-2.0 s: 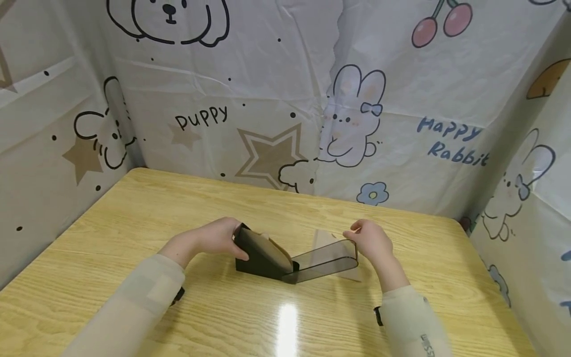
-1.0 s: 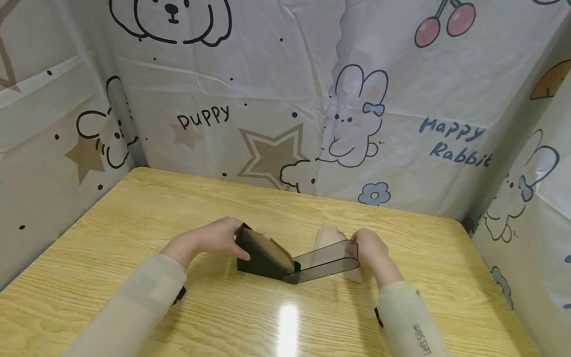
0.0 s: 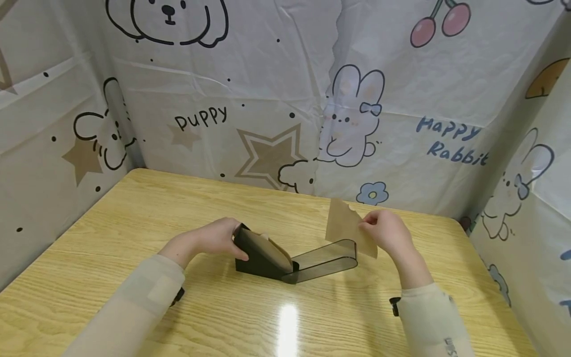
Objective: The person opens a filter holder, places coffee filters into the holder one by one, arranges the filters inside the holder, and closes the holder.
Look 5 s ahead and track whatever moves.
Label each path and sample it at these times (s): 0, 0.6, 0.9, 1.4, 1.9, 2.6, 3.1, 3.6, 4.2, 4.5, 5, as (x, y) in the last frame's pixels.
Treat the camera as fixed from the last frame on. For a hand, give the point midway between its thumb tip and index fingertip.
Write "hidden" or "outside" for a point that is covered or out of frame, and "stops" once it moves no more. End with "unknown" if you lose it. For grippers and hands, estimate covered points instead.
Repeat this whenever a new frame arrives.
black filter holder with translucent lid: (270, 260) (270, 260) (270, 261) (270, 260) (271, 260) (274, 258) (280, 257) (285, 257) (290, 256) stops
brown paper coffee filter: (347, 228) (350, 221) (351, 216) (346, 205) (335, 204) (317, 208) (316, 210) (313, 211) (308, 214) (306, 217) (300, 226)
left hand: (244, 253) (245, 253) (245, 253) (246, 251) (248, 247) (251, 250) (255, 249) (258, 247) (265, 247) stops
right hand: (352, 225) (357, 217) (359, 211) (357, 203) (348, 203) (332, 208) (330, 209) (327, 209) (321, 214) (318, 217) (310, 223)

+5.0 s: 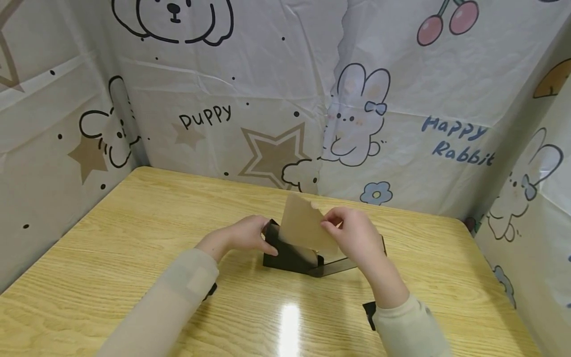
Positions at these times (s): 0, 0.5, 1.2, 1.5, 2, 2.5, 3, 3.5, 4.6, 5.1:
brown paper coffee filter: (304, 225) (300, 232) (294, 238) (294, 239) (294, 238) (293, 239) (293, 240) (290, 239) hidden hidden
right hand: (315, 223) (308, 228) (298, 238) (299, 239) (298, 237) (298, 239) (298, 243) (297, 247) (354, 237) (347, 240)

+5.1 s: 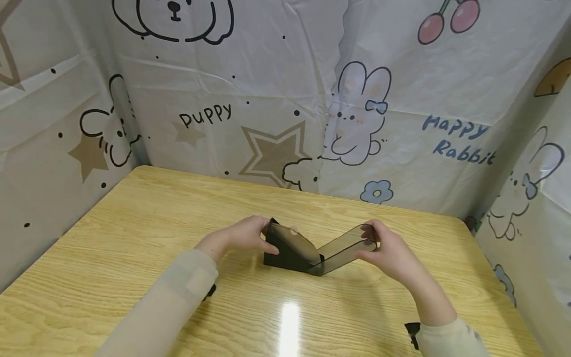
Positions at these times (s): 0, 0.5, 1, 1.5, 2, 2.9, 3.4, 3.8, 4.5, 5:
right hand: (348, 238) (328, 236) (309, 239) (299, 237) (297, 238) (291, 239) (289, 240) stops

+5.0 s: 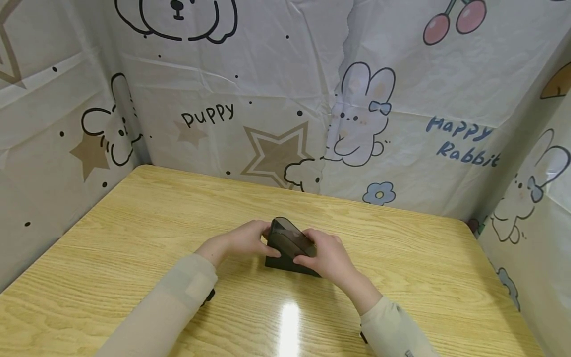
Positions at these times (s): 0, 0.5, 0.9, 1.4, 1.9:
black filter holder with translucent lid: (290, 247) (290, 247) (292, 246) (301, 240) (306, 235)
right hand: (290, 245) (291, 247) (293, 245) (303, 238) (309, 235)

